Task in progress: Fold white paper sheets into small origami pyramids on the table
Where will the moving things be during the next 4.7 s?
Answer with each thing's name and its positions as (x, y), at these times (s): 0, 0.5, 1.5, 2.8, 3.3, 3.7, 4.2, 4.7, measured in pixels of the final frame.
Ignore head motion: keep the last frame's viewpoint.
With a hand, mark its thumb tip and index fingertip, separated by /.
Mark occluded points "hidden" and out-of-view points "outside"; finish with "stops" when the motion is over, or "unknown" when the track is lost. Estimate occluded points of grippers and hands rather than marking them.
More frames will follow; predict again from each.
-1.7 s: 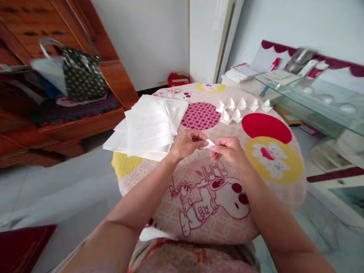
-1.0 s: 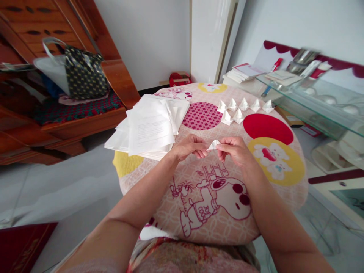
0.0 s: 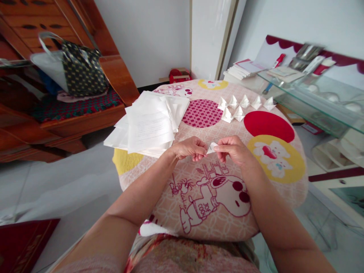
small white origami pyramid: (212, 148) (214, 143) (215, 141) (213, 141) (214, 142) (213, 143) (211, 143) (210, 139)
left hand: (208, 156)/(204, 157) (213, 149)/(210, 152) (215, 144)/(208, 149) (216, 146)/(208, 149) (213, 144)/(206, 150) (215, 139)/(203, 149) (212, 136)/(204, 147) (214, 138)/(206, 147)
right hand: (213, 149)/(220, 155) (212, 144)/(218, 150) (214, 142)/(219, 148) (213, 143)/(219, 150) (211, 147)/(219, 152) (211, 146)/(219, 153) (212, 145)/(213, 152) (214, 142)/(214, 150)

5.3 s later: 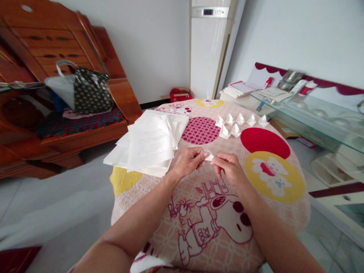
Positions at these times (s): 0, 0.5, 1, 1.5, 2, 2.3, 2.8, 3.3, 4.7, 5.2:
small white origami pyramid: (209, 157) (207, 153) (208, 154) (209, 161) (209, 163) (210, 162) (209, 163) (209, 163) (210, 166) (207, 165)
left hand: (210, 153)/(202, 164) (200, 143)/(205, 154) (206, 151)/(203, 157) (208, 160)/(205, 158) (204, 162)/(204, 159) (206, 161)/(208, 159) (205, 163)/(207, 160) (206, 163)/(209, 161) (210, 159)/(205, 161) (203, 160)/(203, 161)
right hand: (212, 159)/(212, 166) (212, 158)/(214, 166) (212, 157)/(212, 160) (212, 162)/(210, 159) (215, 162)/(213, 162) (215, 162)/(211, 162) (214, 163)/(209, 163) (213, 162)/(209, 163) (217, 162)/(213, 166) (212, 164)/(210, 167)

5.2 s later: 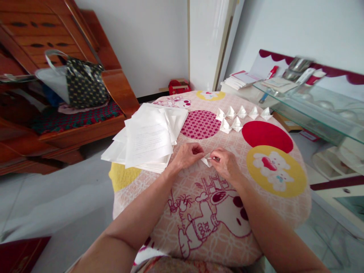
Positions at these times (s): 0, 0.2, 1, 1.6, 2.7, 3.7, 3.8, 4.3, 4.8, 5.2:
small white origami pyramid: (206, 160) (206, 160) (204, 160) (204, 159) (215, 159) (215, 160) (215, 159) (218, 160) stops
left hand: (203, 155)/(202, 156) (201, 157)/(201, 156) (199, 158)/(201, 155) (197, 157)/(203, 155) (210, 161)/(213, 158) (210, 159)/(211, 161) (209, 160)/(210, 161) (214, 162)/(210, 160) stops
right hand: (212, 159)/(210, 162) (212, 160)/(210, 162) (205, 160)/(206, 163) (207, 161)/(206, 164) (219, 159)/(214, 157) (217, 157)/(217, 162) (218, 158)/(217, 161) (224, 162)/(218, 161) (220, 161)/(217, 160) (223, 162)/(225, 166)

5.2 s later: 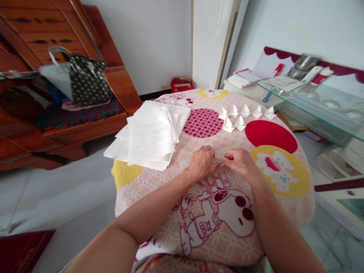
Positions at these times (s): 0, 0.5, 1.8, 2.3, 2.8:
left hand: (218, 163)/(213, 159) (218, 164)/(214, 160) (219, 164)/(215, 160) (218, 163)/(214, 160) (211, 160)/(214, 156)

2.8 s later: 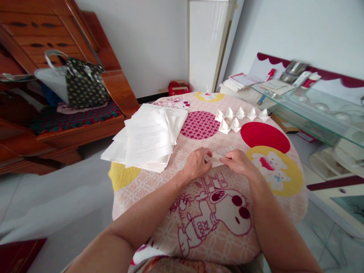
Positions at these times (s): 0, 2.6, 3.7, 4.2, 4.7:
small white origami pyramid: (217, 160) hidden (247, 124) stops
white paper sheet: (147, 141) (147, 141) (147, 141) (146, 143) (172, 126)
left hand: (208, 161)/(211, 157) (202, 157)/(206, 156) (185, 142)/(187, 142) (167, 148)/(172, 136) (167, 129)/(165, 116)

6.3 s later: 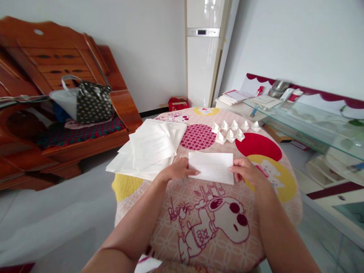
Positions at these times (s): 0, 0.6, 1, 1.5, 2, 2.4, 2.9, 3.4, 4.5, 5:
left hand: (198, 169)/(190, 169) (193, 162)/(191, 151) (193, 163)/(191, 150) (193, 162)/(191, 151) (193, 162)/(191, 151) (193, 162)/(191, 151) (194, 163)/(200, 152) (205, 171)/(214, 168) (206, 176)/(216, 170) (205, 177)/(216, 170)
right hand: (229, 170)/(232, 174) (230, 168)/(233, 174) (229, 168)/(233, 174) (230, 167)/(233, 174) (230, 167)/(232, 174) (230, 167)/(232, 174) (230, 167)/(230, 174) (230, 167)/(230, 172) (214, 179)/(214, 180) (215, 181)/(215, 181)

